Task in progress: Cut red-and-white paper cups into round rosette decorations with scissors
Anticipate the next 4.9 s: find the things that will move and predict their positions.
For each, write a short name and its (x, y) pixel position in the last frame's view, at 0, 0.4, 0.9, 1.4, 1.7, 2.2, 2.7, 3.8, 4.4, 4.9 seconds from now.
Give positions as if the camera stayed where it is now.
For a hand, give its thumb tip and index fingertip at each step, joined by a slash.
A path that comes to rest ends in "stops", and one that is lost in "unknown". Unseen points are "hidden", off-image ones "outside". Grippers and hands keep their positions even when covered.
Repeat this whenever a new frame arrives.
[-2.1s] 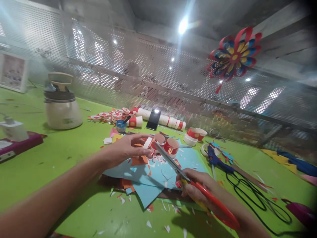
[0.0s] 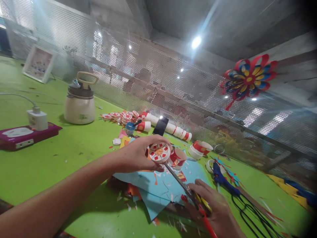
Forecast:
red and yellow handled scissors: (194, 199) (194, 200) (194, 201) (194, 200) (194, 200) (196, 198) (198, 200) (198, 204) (197, 203) (197, 202)
left hand: (164, 171)/(169, 147) (161, 171)/(171, 148) (162, 171)/(171, 149) (162, 172)/(171, 150) (163, 172)/(171, 149) (163, 166)/(172, 145) (161, 169)/(168, 146) (167, 171)/(163, 146) (169, 170)/(162, 147) (167, 166)/(171, 138)
right hand: (188, 200)/(187, 189) (188, 201)/(186, 190) (187, 202)/(185, 191) (189, 201)/(185, 191) (190, 200)/(185, 190) (189, 198)/(185, 191) (193, 197)/(187, 189) (197, 204)/(186, 190) (193, 202)/(186, 190) (191, 202)/(187, 187)

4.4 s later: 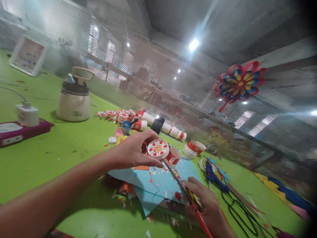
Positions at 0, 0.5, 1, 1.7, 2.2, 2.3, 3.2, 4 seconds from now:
red and yellow handled scissors: (190, 198) (190, 197) (191, 198) (192, 197) (191, 197) (191, 197) (194, 187) (193, 187)
red-and-white paper cup base rosette: (158, 149) (161, 149) (160, 149) (160, 150) (160, 149) (159, 149) (156, 147) (169, 190)
left hand: (165, 167)/(158, 146) (163, 163)/(168, 136) (162, 163)/(166, 141) (162, 163)/(165, 141) (163, 163)/(165, 141) (162, 163)/(165, 141) (155, 158)/(164, 140) (160, 201)/(182, 189)
right hand: (186, 198)/(180, 186) (184, 198)/(181, 184) (184, 198)/(181, 185) (184, 198)/(181, 185) (183, 199)/(181, 183) (183, 199)/(181, 183) (190, 189)/(185, 177) (184, 189)/(180, 177)

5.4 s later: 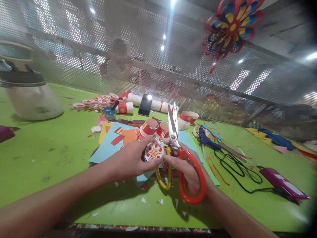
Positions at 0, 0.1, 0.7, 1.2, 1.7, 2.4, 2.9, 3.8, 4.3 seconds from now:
red and yellow handled scissors: (177, 151) (177, 151) (180, 151) (178, 153) (189, 149) (185, 162) (189, 164) (187, 165) (190, 166)
red-and-white paper cup base rosette: (155, 153) (155, 153) (163, 162) (167, 165) (141, 134) (136, 131) (134, 132) (135, 135) (136, 133)
left hand: (160, 160)/(159, 146) (160, 158)/(160, 144) (148, 157)/(176, 154) (154, 172)/(181, 173) (146, 137)/(150, 127) (139, 140)/(147, 120) (136, 144)/(142, 116) (140, 148)/(142, 125) (139, 143)/(147, 122)
right hand: (166, 156)/(165, 148) (165, 156)/(165, 148) (172, 156)/(173, 162) (170, 160)/(170, 166) (180, 158)/(176, 146) (185, 181)/(175, 162) (186, 183)/(178, 158) (183, 182)/(174, 162) (180, 181)/(175, 158)

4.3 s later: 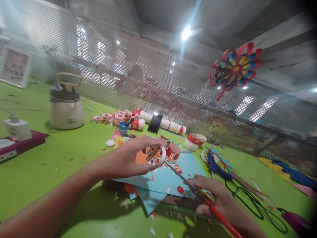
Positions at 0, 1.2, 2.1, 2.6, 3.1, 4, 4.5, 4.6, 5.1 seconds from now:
red and yellow handled scissors: (203, 196) (199, 195) (198, 194) (198, 198) stops
left hand: (159, 165)/(167, 146) (159, 164)/(165, 148) (156, 163)/(165, 147) (150, 167)/(167, 147) (151, 169)/(162, 132) (156, 168)/(161, 149) stops
right hand: (193, 213)/(186, 185) (190, 204)/(185, 184) (189, 194)/(184, 187) (186, 199)/(183, 186) (187, 203)/(184, 187) (185, 205)/(182, 189) (186, 203)/(182, 186) (186, 202)/(182, 185) (187, 200)/(182, 187)

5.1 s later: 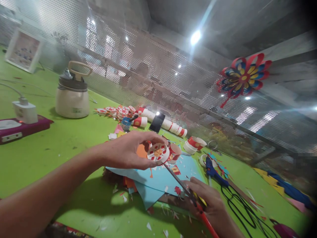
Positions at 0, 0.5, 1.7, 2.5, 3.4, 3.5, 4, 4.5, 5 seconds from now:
red-and-white paper cup base rosette: (158, 153) (158, 153) (158, 152) (158, 156) (156, 160) stops
left hand: (160, 164)/(166, 146) (160, 163)/(166, 146) (156, 161)/(169, 144) (156, 166)/(171, 147) (154, 169)/(172, 153) (154, 169)/(172, 154) (154, 171)/(175, 159) (151, 168)/(172, 155) (151, 169)/(170, 138)
right hand: (185, 200)/(181, 187) (187, 199)/(179, 187) (187, 198)/(180, 195) (189, 200)/(183, 201) (190, 203)/(177, 197) (189, 203)/(177, 198) (188, 207)/(181, 208) (184, 207)/(181, 214) (188, 207)/(181, 210)

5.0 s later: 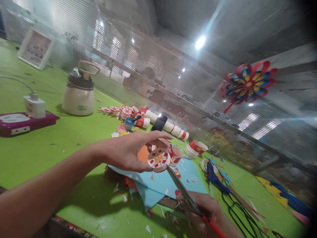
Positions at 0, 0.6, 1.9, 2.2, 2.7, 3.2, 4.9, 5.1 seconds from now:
left hand: (154, 170)/(175, 140) (153, 169)/(174, 141) (155, 169)/(173, 144) (156, 170)/(173, 145) (155, 170)/(172, 147) (157, 171)/(173, 149) (160, 167)/(172, 152) (163, 166)/(175, 147)
right hand: (188, 212)/(181, 214) (186, 212)/(175, 206) (186, 212)/(175, 205) (187, 212)/(175, 205) (186, 214)/(175, 207) (186, 213)/(175, 209) (188, 212)/(180, 199) (188, 208)/(180, 203)

